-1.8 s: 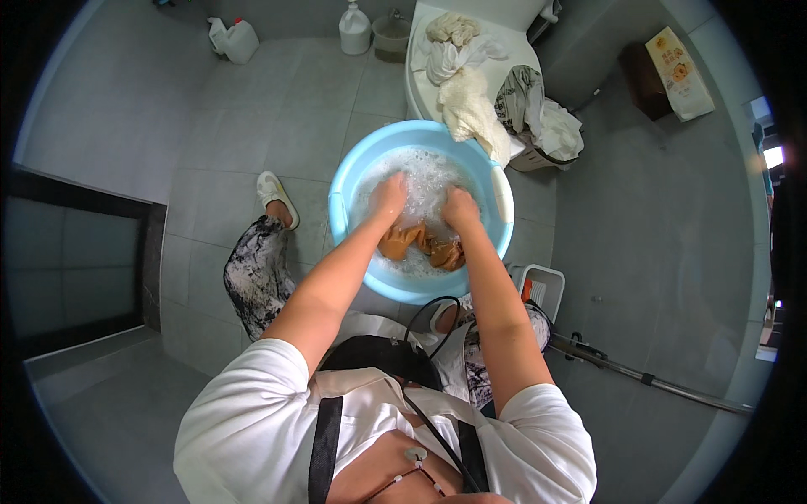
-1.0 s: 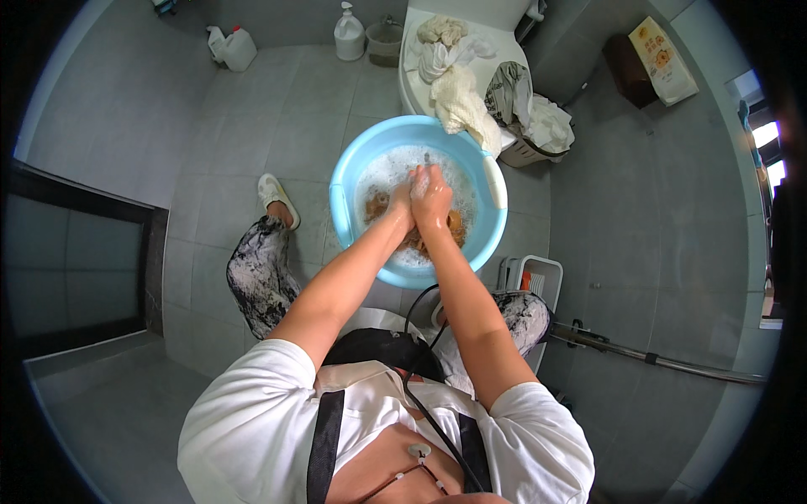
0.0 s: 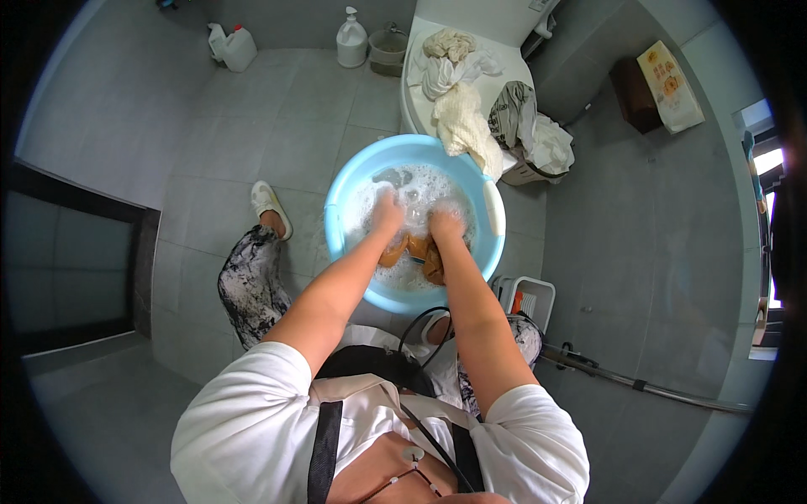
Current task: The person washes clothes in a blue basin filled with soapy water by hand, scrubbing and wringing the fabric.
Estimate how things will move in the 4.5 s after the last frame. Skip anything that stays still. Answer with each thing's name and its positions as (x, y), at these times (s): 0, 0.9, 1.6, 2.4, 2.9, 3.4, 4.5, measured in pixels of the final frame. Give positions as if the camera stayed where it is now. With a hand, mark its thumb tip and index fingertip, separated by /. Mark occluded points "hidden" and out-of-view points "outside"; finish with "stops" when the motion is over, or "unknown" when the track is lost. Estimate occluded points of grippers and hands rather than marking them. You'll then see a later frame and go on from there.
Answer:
brown printed garment: (416, 247) (426, 234) (438, 217) (420, 211) (414, 231) (410, 250) (416, 232)
left hand: (400, 202)/(395, 193) (430, 194)/(432, 193) (446, 195)/(459, 197) (388, 170)/(397, 165) (411, 195)/(401, 194) (408, 206)/(399, 198) (410, 184)/(423, 188)
right hand: (433, 216)/(435, 215) (455, 189)/(453, 193) (435, 245)/(442, 207) (467, 203)/(471, 193) (427, 201)/(456, 189) (423, 215)/(437, 205) (430, 200)/(438, 200)

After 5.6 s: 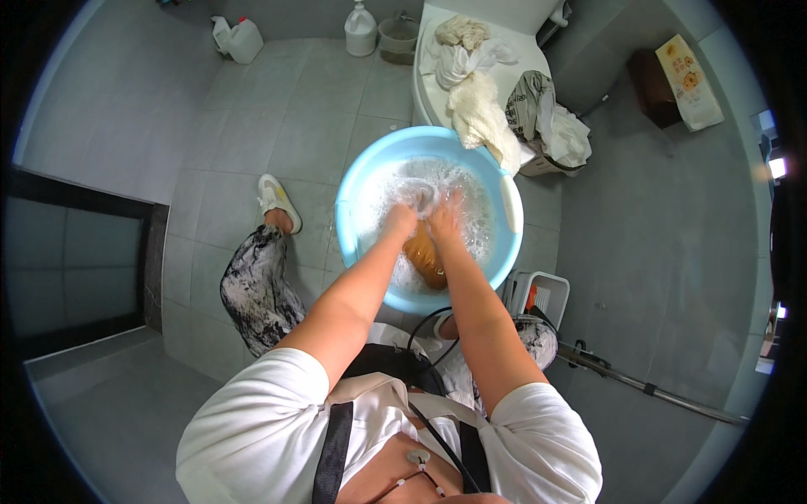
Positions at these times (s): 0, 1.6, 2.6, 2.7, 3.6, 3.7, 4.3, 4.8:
brown printed garment: (424, 249) (439, 220) (412, 258) (411, 257) (424, 218) (424, 223) (436, 218) (441, 205)
left hand: (417, 210)/(408, 208) (443, 189)/(451, 200) (409, 225)/(407, 221) (408, 223)/(406, 219) (411, 159)/(440, 170) (422, 161)/(452, 177) (425, 152)/(429, 162) (400, 135)/(422, 134)
right hand: (424, 215)/(431, 195) (442, 205)/(449, 202) (427, 224)/(430, 205) (429, 225)/(432, 207) (433, 219)/(440, 200) (421, 225)/(433, 207) (459, 185)/(473, 174) (478, 176)/(483, 165)

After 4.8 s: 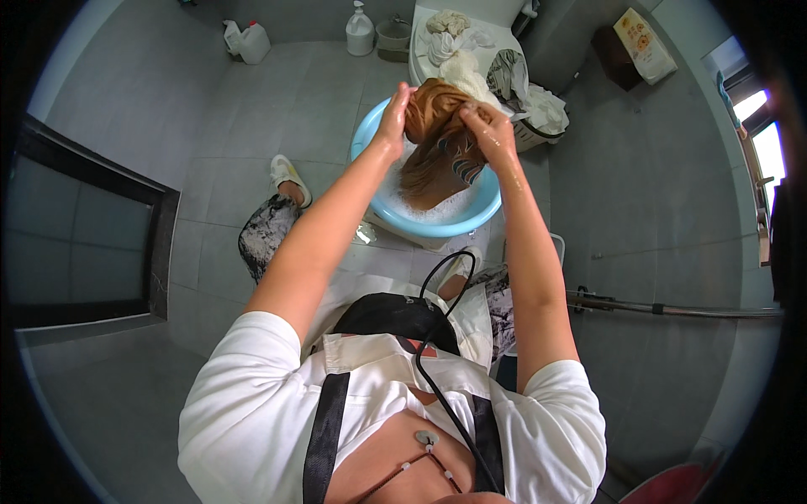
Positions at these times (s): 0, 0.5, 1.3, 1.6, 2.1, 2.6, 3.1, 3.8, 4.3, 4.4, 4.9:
brown printed garment: (439, 141) (481, 50) (437, 159) (441, 170) (460, 176) (406, 204) (438, 167) (448, 169) (442, 167) (450, 169) (456, 161)
left hand: (404, 87)/(420, 92) (424, 166)/(401, 108) (388, 143)/(388, 124) (396, 172)/(409, 150) (401, 196)/(401, 190) (402, 187)/(401, 184) (415, 132)/(418, 131) (433, 133)/(443, 140) (410, 134)/(403, 133) (427, 159)/(418, 134) (416, 151)/(418, 134)
right hand: (465, 110)/(469, 107) outside (484, 140)/(481, 138) (461, 182)/(469, 150) (441, 194)/(438, 180) (435, 190)/(437, 178) (450, 167)/(463, 139) (438, 162)/(449, 140) (472, 143)/(469, 142) (472, 139)/(464, 142) (492, 132)/(476, 133)

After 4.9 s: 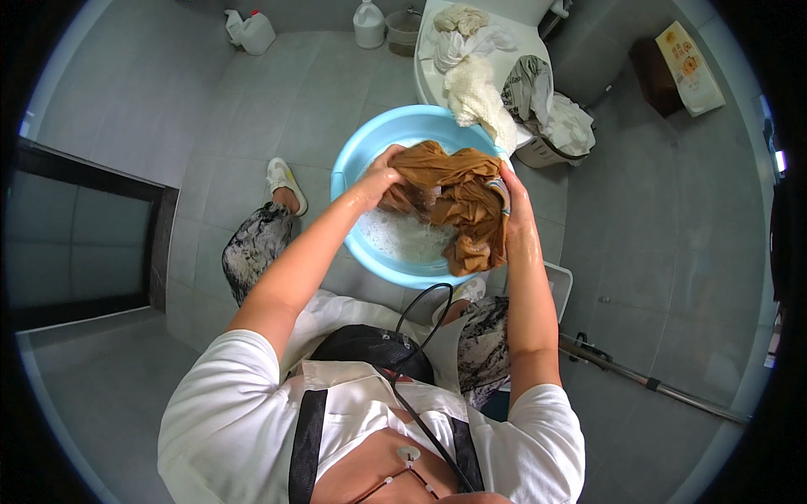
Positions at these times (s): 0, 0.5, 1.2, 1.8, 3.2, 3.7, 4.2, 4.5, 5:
brown printed garment: (454, 193) (433, 192) (425, 192) (438, 231) (427, 195) (428, 226) (452, 184) (423, 189) (420, 204)
left hand: (410, 177)/(415, 155) (403, 157)/(408, 150) (404, 197)/(412, 166) (402, 189)/(406, 177) (398, 193)/(406, 174) (404, 184)/(411, 164) (421, 191)/(429, 165) (404, 135)/(433, 139) (432, 156)/(439, 165)
right hand: (500, 163)/(482, 161) (481, 175)/(469, 177) (443, 203)/(446, 184) (443, 198)/(453, 179) (444, 198)/(449, 166) (445, 180)/(444, 170) (492, 174)/(489, 150) (434, 185)/(445, 164) (422, 183)/(432, 183)

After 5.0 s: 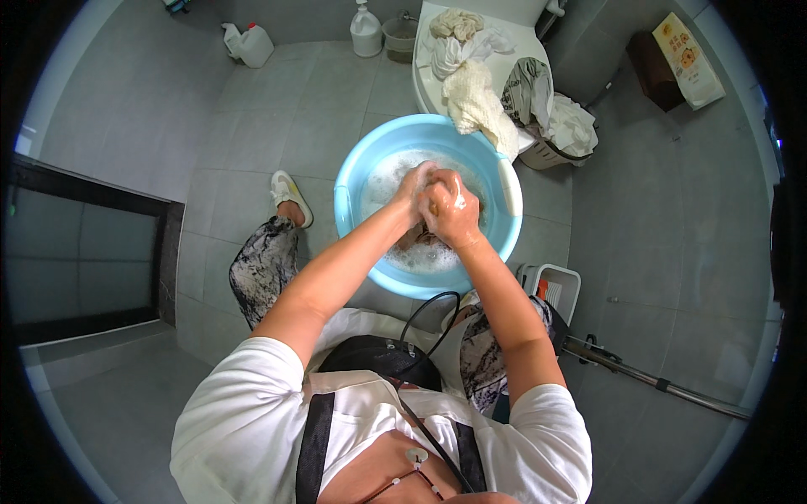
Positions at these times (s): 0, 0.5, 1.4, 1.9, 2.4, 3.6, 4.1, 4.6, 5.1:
brown printed garment: (424, 214) (430, 193) (429, 208) (435, 209) (442, 206) (444, 215) (429, 218) (439, 211) (437, 190)
left hand: (434, 165)/(441, 175) (411, 163)/(407, 162) (410, 155)/(427, 162) (424, 163)/(436, 170) (412, 162)/(409, 163) (383, 182)/(382, 180) (394, 161)/(420, 167) (399, 164)/(405, 170) (424, 220)/(408, 192)
right hand: (425, 194)/(434, 193) (455, 174)/(466, 168) (433, 179)/(445, 163) (443, 171)/(450, 167) (482, 198)/(480, 179) (434, 198)/(437, 180) (431, 207)/(435, 188) (470, 178)/(470, 170) (452, 217)/(464, 197)

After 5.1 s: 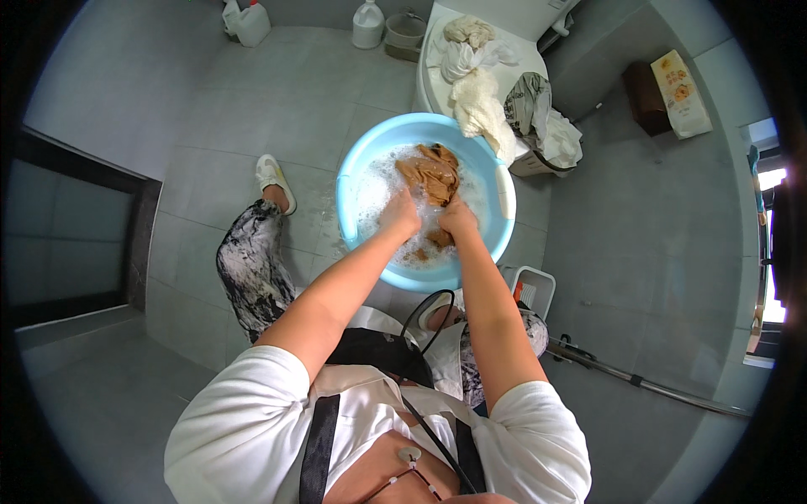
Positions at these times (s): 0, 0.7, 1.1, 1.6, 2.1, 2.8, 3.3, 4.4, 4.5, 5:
brown printed garment: (430, 186) (442, 204) (424, 196) (433, 189) (413, 215) (425, 194) (440, 204) (441, 195) (442, 195) (431, 202)
left hand: (415, 215)/(401, 186) (411, 152)/(434, 161) (424, 158)/(434, 168) (419, 161)/(412, 150) (404, 189)/(399, 178) (423, 154)/(436, 157) (432, 169)/(429, 170) (413, 152)/(434, 161) (414, 149)/(438, 159) (431, 168)/(437, 175)
right hand: (441, 214)/(454, 196) (461, 211)/(451, 174) (414, 200)/(422, 192) (458, 189)/(462, 174) (440, 213)/(443, 210) (424, 199)/(437, 179) (464, 180)/(469, 180) (470, 169)/(455, 168) (475, 169)/(458, 168) (440, 187)/(444, 187)

